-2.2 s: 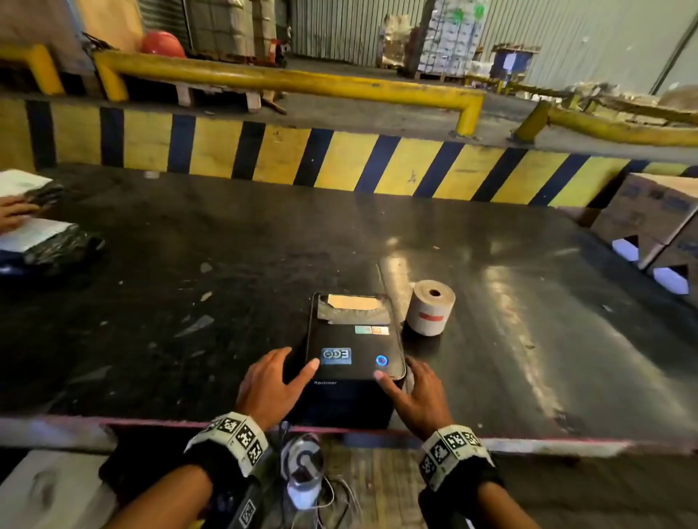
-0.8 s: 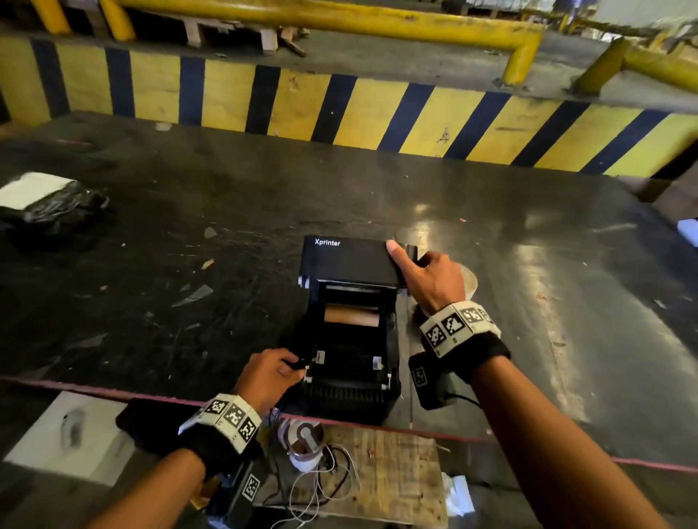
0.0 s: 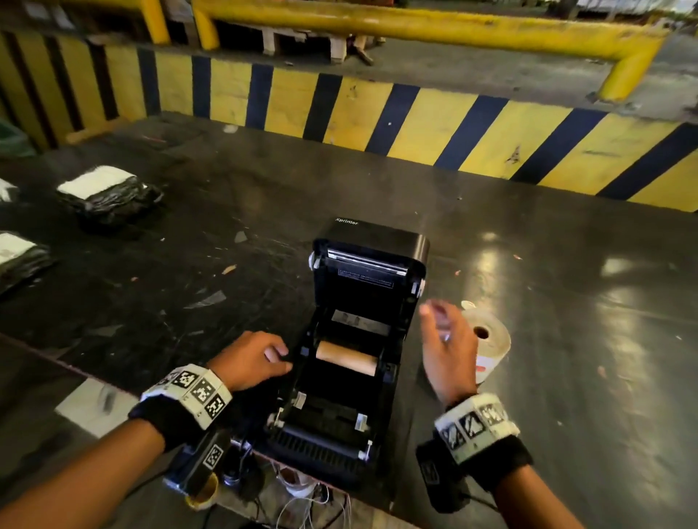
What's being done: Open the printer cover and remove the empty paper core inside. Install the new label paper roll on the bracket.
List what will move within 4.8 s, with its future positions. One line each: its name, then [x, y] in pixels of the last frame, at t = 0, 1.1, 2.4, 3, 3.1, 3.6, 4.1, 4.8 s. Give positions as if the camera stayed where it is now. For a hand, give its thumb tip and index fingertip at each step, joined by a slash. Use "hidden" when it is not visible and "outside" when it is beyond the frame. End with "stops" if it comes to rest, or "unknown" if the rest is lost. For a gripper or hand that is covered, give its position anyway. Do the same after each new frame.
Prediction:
brown cardboard core: [347, 358] [389, 360] [476, 415] [480, 428] stops
white label paper roll: [487, 344] [487, 344] [487, 344] [487, 344] [487, 344] [481, 345] [545, 363] [549, 386]
black roll holder spindle: [382, 369] [423, 370] [584, 445] [535, 460] [562, 474] stops
black roll holder end plate: [312, 347] [355, 349] [476, 400] [472, 405] stops
red tape strip: [468, 364] [468, 364] [468, 364] [468, 364] [468, 364] [476, 354] [565, 373] [589, 400]
left hand: [289, 368]/[287, 359] [359, 341]/[354, 335] [460, 412]/[463, 399] [477, 413]/[466, 395] [465, 377]/[455, 367] [459, 336]/[453, 356] [544, 347]/[527, 352] [560, 367]/[528, 367]
right hand: [420, 308]/[421, 305] [430, 370]/[434, 359] [580, 439]/[578, 442] [522, 433]/[528, 431] [524, 397]/[531, 385] [476, 349]/[488, 334] [581, 374]/[591, 351] [592, 391]/[581, 382]

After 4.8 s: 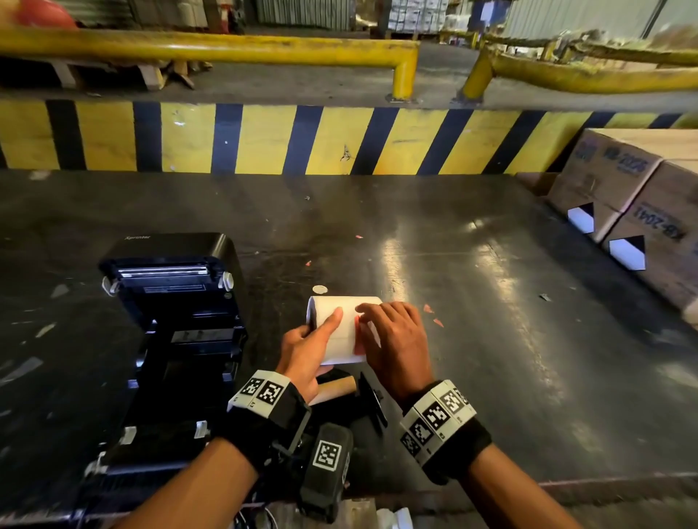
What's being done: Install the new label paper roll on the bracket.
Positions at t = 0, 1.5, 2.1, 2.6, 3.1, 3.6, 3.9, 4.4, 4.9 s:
white label paper roll: [342, 328] [316, 360] [291, 340] [309, 334] [333, 331] [382, 327] [384, 338] [380, 334] [343, 338]
black roll holder spindle: [368, 401] [347, 408] [387, 324] [377, 324] [376, 326] [342, 322] [343, 335] [343, 330] hidden
black roll holder end plate: [327, 373] [327, 373] [327, 373] [327, 373] [327, 373] [327, 373] [326, 374] [322, 322] [298, 339]
red tape strip: [358, 326] hidden [421, 435] stops
left hand: [343, 309]/[333, 320] [301, 349]/[300, 357] [268, 337]/[268, 336] [288, 328]/[282, 326] [317, 323]/[303, 319] [306, 352]/[317, 347] [303, 373]/[310, 359] [325, 352]/[325, 330] [302, 376]/[301, 339]
right hand: [363, 319]/[360, 316] [367, 390]/[387, 392] [411, 324]/[411, 333] [379, 327]/[387, 305] [363, 314]/[370, 288] [400, 307]/[393, 304] [403, 316]/[394, 313] [398, 311]/[390, 312] [352, 312]/[346, 312]

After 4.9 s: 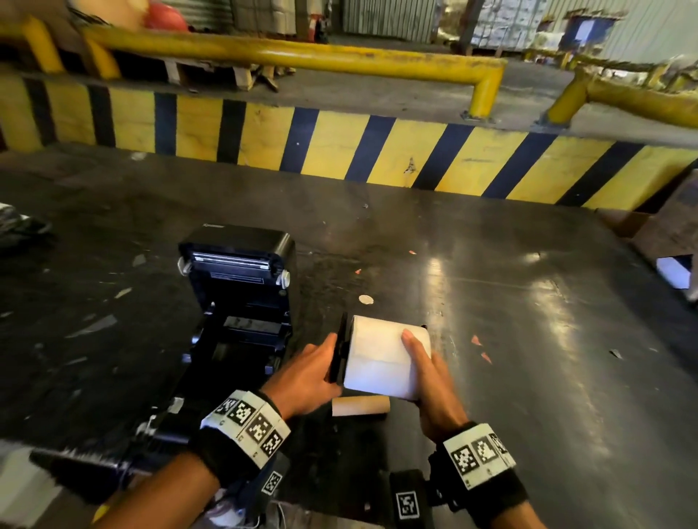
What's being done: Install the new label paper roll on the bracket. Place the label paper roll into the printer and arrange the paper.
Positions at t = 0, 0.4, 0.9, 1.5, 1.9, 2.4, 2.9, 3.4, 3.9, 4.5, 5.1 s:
white label paper roll: [386, 357] [330, 352] [206, 332] [214, 338] [227, 350] [229, 350] [231, 356] [227, 357] [229, 361] stops
black roll holder end plate: [341, 348] [283, 347] hidden hidden hidden hidden hidden hidden hidden hidden hidden
left hand: [340, 386]/[345, 349] [286, 370]/[311, 327] [187, 320]/[205, 317] [197, 333]/[210, 330] [206, 351]/[216, 340] [209, 353]/[219, 341] [210, 362]/[217, 351] [201, 373]/[187, 372] [193, 391]/[186, 378] stops
right hand: [401, 333]/[393, 331] [346, 331]/[342, 324] [204, 313]/[247, 293] [203, 353]/[261, 303] [218, 368]/[269, 323] [220, 365]/[272, 320] [222, 377]/[272, 332] [243, 362]/[258, 392] [243, 390]/[251, 401] [246, 400]/[247, 410] [247, 396]/[249, 404]

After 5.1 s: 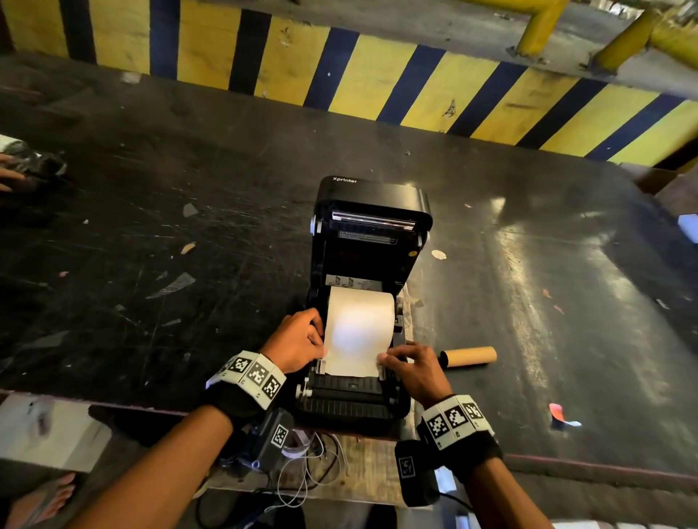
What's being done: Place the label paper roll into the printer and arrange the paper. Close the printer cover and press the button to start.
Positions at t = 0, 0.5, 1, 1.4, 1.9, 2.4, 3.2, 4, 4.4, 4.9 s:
black label printer with hinged cover: [366, 262] [366, 262] [366, 262] [366, 262] [366, 262] [366, 262] [366, 262] [361, 275] [366, 331] [362, 347]
white label paper roll: [359, 326] [357, 327] [357, 331] [356, 335] [357, 334] [361, 342] [365, 364] [354, 453] stops
left hand: [326, 352]/[320, 336] [326, 355]/[320, 336] [327, 347]/[320, 338] [322, 349]/[320, 342] [343, 412]/[351, 395] [334, 415]/[346, 418] [297, 443]/[300, 413] [284, 375]/[288, 386] [269, 359]/[274, 364] [314, 377]/[282, 374]
right hand: [379, 354]/[379, 362] [379, 351]/[378, 358] [380, 356]/[381, 361] [386, 362]/[391, 355] [369, 420]/[362, 399] [374, 428]/[379, 435] [371, 477]/[369, 460] [411, 260]/[409, 261] [390, 385]/[431, 312] [410, 379]/[434, 357]

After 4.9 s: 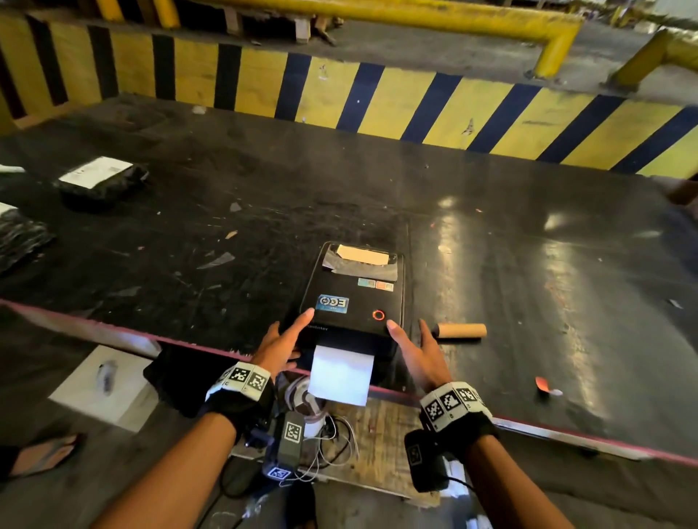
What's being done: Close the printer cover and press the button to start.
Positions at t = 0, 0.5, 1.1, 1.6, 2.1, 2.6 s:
left hand: [314, 311]/[293, 320] [314, 315]/[304, 336] [316, 316]/[304, 335] [315, 317]/[301, 337] [314, 316]/[301, 337] [314, 317]/[307, 337]
right hand: [390, 320]/[420, 317] [387, 325]/[389, 352] [385, 327]/[399, 348] stops

